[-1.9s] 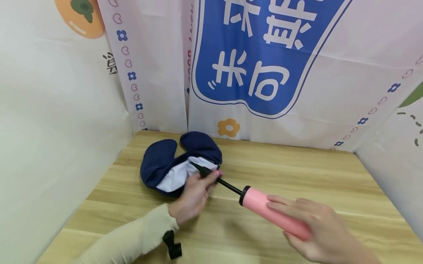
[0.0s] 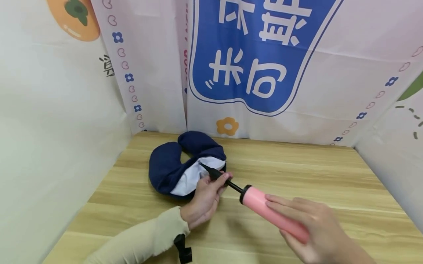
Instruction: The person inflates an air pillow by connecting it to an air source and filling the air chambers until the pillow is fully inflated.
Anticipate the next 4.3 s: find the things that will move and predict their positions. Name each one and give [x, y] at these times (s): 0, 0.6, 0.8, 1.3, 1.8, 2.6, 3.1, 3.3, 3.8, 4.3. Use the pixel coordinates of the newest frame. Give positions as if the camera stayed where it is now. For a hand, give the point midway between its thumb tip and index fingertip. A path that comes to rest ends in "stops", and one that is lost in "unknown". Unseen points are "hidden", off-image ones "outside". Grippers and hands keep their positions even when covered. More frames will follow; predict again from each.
navy inflatable neck pillow: [185, 169] [181, 163] [179, 161] [185, 167] [184, 168] [179, 158] [182, 169] [181, 164] [177, 170] [174, 160]
pink hand air pump: [259, 202] [259, 201] [267, 201] [243, 194] [258, 202] [264, 200] [240, 194] [249, 197] [240, 197] [253, 196]
left hand: [219, 172] [212, 166] [211, 165] [218, 171] [215, 170] [209, 161] [216, 171] [212, 166] [213, 173] [205, 161]
right hand: [265, 215] [268, 218] [279, 219] [248, 209] [266, 216] [273, 221] [244, 208] [259, 214] [244, 207] [264, 213]

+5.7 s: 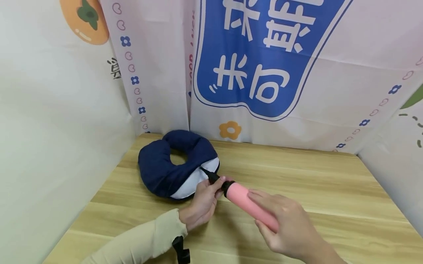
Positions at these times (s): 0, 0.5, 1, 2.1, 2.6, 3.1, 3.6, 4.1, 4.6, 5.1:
navy inflatable neck pillow: [178, 172] [173, 163] [179, 171] [170, 169] [169, 176] [169, 171] [169, 175] [171, 178] stops
pink hand air pump: [243, 197] [260, 201] [240, 194] [238, 200] [242, 206] [239, 201] [237, 201] [242, 203] stops
left hand: [220, 175] [211, 163] [218, 173] [208, 174] [215, 181] [209, 175] [212, 180] [204, 195] [193, 183] [191, 180]
right hand: [247, 208] [270, 216] [243, 204] [246, 211] [248, 217] [247, 214] [243, 212] [249, 212] [251, 213] [251, 209]

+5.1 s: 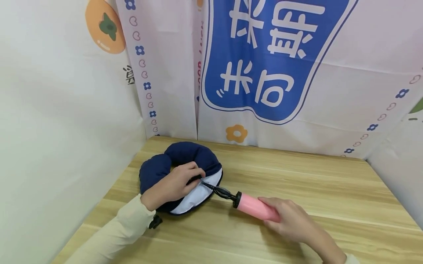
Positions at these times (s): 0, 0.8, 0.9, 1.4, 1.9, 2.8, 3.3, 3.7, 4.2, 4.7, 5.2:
navy inflatable neck pillow: [181, 175] [182, 174] [181, 174] [186, 172] [181, 163] [202, 178] [203, 176] stops
pink hand air pump: [246, 203] [252, 205] [251, 205] [263, 203] [321, 212] [307, 182] [304, 187] [304, 175] stops
left hand: [197, 179] [198, 183] [199, 183] [205, 180] [196, 171] [215, 190] [218, 187] [220, 183] stops
right hand: [255, 209] [213, 195] [214, 194] [221, 192] [267, 185] [269, 167] [267, 170] [246, 170] [225, 189] [223, 189] [221, 189]

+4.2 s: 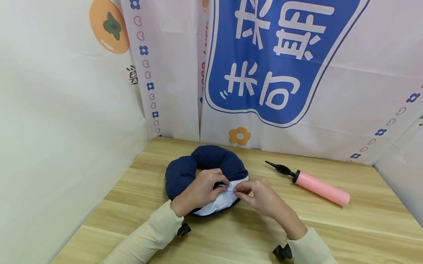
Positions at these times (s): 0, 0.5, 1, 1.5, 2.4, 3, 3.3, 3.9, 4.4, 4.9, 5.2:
navy inflatable neck pillow: [208, 177] [208, 177] [208, 178] [209, 179] [211, 181] [210, 179] [210, 187] [210, 187] [200, 179] [206, 172] [220, 172]
left hand: [223, 187] [223, 188] [223, 188] [223, 188] [224, 191] [222, 193] [227, 207] [218, 211] [196, 199] [183, 180] [185, 171]
right hand: [228, 193] [226, 193] [224, 193] [224, 192] [226, 195] [235, 190] [249, 187] [245, 184] [231, 185] [230, 191] [220, 199]

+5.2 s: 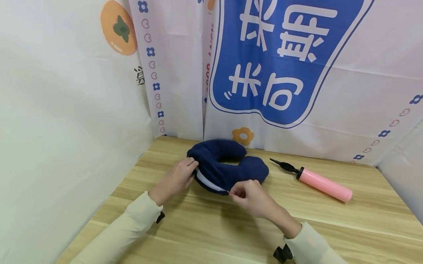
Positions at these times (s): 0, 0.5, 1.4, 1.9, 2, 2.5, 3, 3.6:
left hand: [190, 169] [212, 208] [208, 202] [209, 195] [209, 193] [203, 192] [204, 193] [211, 195]
right hand: [224, 197] [214, 202] [214, 198] [215, 187] [216, 185] [225, 188] [225, 189] [227, 192]

